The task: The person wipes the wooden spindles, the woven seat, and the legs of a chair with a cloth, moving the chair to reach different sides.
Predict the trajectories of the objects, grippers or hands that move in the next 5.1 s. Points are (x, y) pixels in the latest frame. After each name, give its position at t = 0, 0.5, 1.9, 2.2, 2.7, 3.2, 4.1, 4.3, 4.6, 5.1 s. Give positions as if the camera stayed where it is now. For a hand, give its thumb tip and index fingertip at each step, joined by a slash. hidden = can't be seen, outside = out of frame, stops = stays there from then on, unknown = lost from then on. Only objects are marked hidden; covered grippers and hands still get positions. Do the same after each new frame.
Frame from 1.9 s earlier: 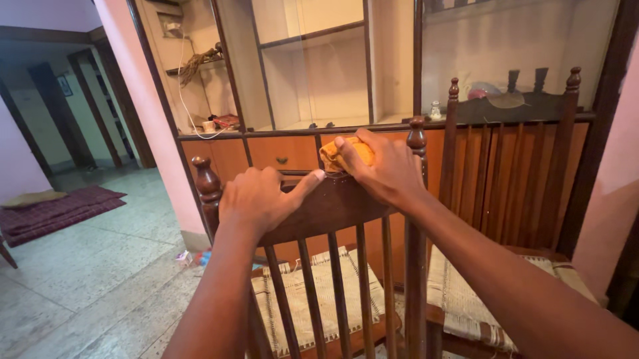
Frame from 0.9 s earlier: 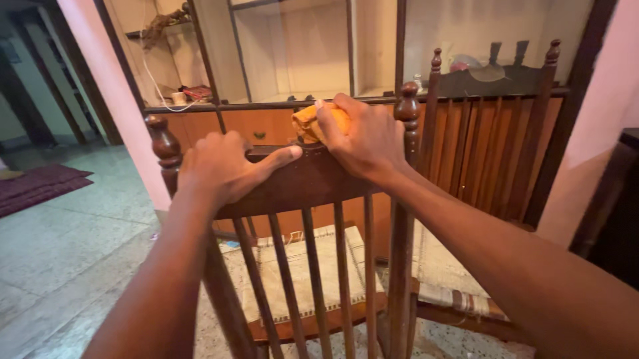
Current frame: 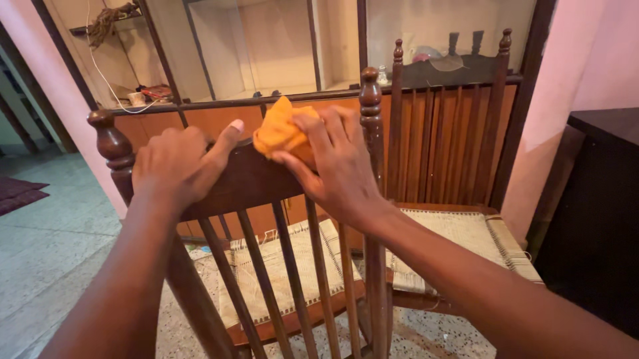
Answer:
orange cloth: (286, 131) (320, 150) (338, 156) (292, 190) (315, 114) (342, 155) (353, 149) (327, 141) (294, 160) (291, 143)
left hand: (238, 129)/(201, 160) (228, 131)/(199, 154) (233, 136)/(206, 158) (232, 135)/(205, 155) (233, 133)/(213, 152) (243, 125)/(222, 138) (236, 128)/(229, 138) (237, 128)/(228, 128) (240, 90)/(232, 112) (255, 109)/(255, 104)
right hand: (280, 158)/(301, 122) (310, 167)/(338, 146) (338, 157)/(357, 140) (300, 214)/(290, 179) (321, 107)/(320, 108) (299, 114)/(313, 121) (280, 108)/(282, 112) (247, 103)/(254, 110) (261, 93)/(269, 104) (310, 103)/(344, 119)

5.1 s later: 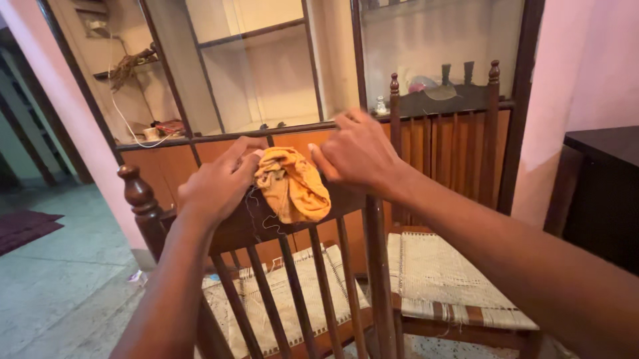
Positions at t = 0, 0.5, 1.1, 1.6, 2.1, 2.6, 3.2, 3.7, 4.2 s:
orange cloth: (292, 184) (291, 180) (310, 186) (285, 111) (295, 201) (310, 178) (287, 196) (303, 206) (244, 206)
left hand: (258, 156)/(258, 150) (244, 158)/(249, 151) (313, 157)/(305, 138) (253, 105)/(238, 100) (304, 150)/(276, 161) (307, 140)/(280, 158) (282, 149)/(269, 158) (308, 151)/(296, 161) (251, 160)/(235, 167)
right hand: (308, 149)/(341, 162) (321, 148)/(343, 166) (322, 154)/(342, 168) (325, 149)/(343, 166) stops

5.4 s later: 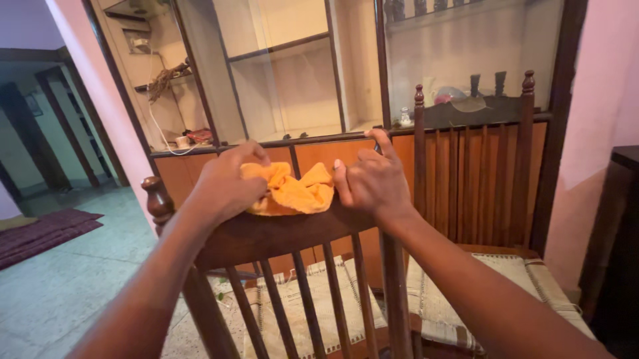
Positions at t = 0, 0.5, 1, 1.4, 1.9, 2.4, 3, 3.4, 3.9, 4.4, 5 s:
orange cloth: (290, 189) (298, 194) (287, 204) (249, 212) (253, 200) (217, 216) (226, 206) (261, 199) (222, 207) (250, 200) (261, 198)
left hand: (266, 186)/(263, 163) (294, 174)/(273, 188) (289, 173)/(267, 174) (283, 192)/(269, 193) (311, 172)/(294, 191) (243, 174)/(228, 203) (259, 173)/(242, 192) (317, 171)/(297, 197) (254, 168)/(237, 200) (295, 171)/(275, 196) (327, 169)/(297, 190)

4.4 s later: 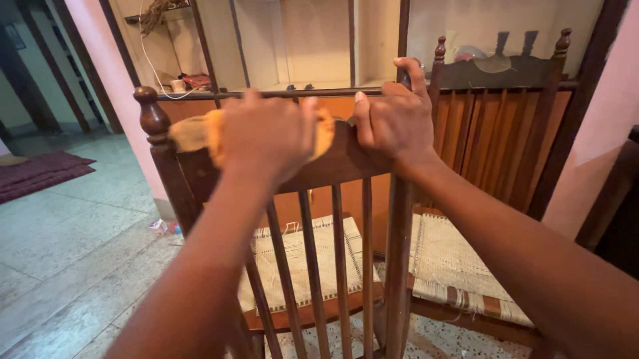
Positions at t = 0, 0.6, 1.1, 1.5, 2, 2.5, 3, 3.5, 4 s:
orange cloth: (255, 136) (268, 132) (251, 129) (244, 137) (249, 126) (237, 138) (241, 128) (228, 135) (224, 132)
left hand: (310, 103)/(283, 134) (347, 103)/(309, 128) (293, 96)/(270, 113) (292, 105)/(270, 125) (282, 94)/(263, 109) (272, 108)/(255, 121) (261, 107)/(243, 119) (263, 105)/(244, 122) (258, 109)/(231, 122)
right hand: (360, 97)/(372, 117) (361, 95)/(376, 115) (361, 97)/(373, 112) (360, 98)/(376, 117) (364, 95)/(377, 114) (367, 96)/(385, 118) (366, 96)/(385, 117) (366, 96)/(374, 113) (368, 94)/(381, 110)

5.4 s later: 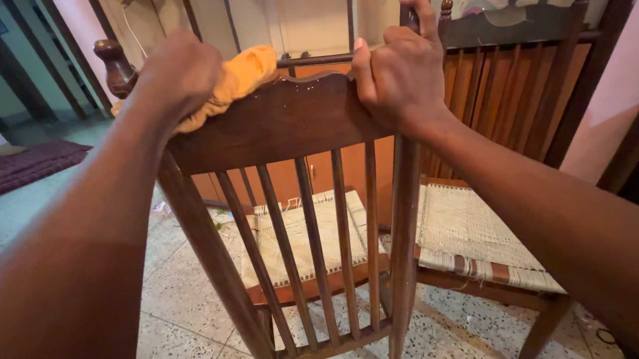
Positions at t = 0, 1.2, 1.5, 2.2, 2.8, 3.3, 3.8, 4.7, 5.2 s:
orange cloth: (220, 88) (205, 91) (201, 94) (205, 98) (101, 39) (152, 74) (145, 79) (148, 74) (127, 72)
left hand: (213, 60)/(210, 66) (235, 53)/(213, 77) (247, 49)/(220, 69) (251, 58)/(229, 97) outside/(140, 22) (138, 29)/(116, 53) (138, 39)/(116, 54) (137, 30)/(124, 59) (71, 39)/(116, 51)

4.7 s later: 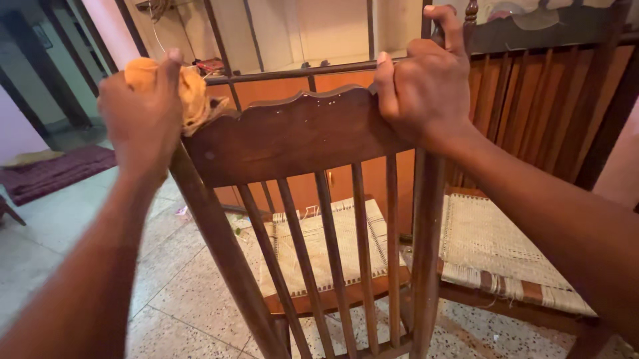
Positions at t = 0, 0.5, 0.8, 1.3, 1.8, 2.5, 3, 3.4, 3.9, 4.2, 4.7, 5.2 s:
orange cloth: (180, 95) (161, 93) (204, 222) (166, 92) (242, 137) (307, 113) (249, 120) (297, 113) (292, 112) (316, 111) (273, 120) (276, 120)
left hand: (172, 55)/(159, 81) (113, 64)/(151, 73) (187, 182)/(206, 186) (134, 65)/(134, 83) (294, 141)/(243, 97) (364, 76)/(331, 92) (296, 61)/(268, 81) (315, 74)/(294, 63) (313, 57)/(293, 101) (360, 62)/(333, 90) (295, 60)/(276, 102) (283, 64)/(263, 111)
right hand: (390, 63)/(405, 86) (391, 63)/(405, 83) (393, 60)/(407, 85) (392, 59)/(407, 83) (392, 59)/(405, 79) (394, 62)/(408, 87) (396, 62)/(406, 87) (398, 58)/(410, 81) (401, 56)/(408, 81) stops

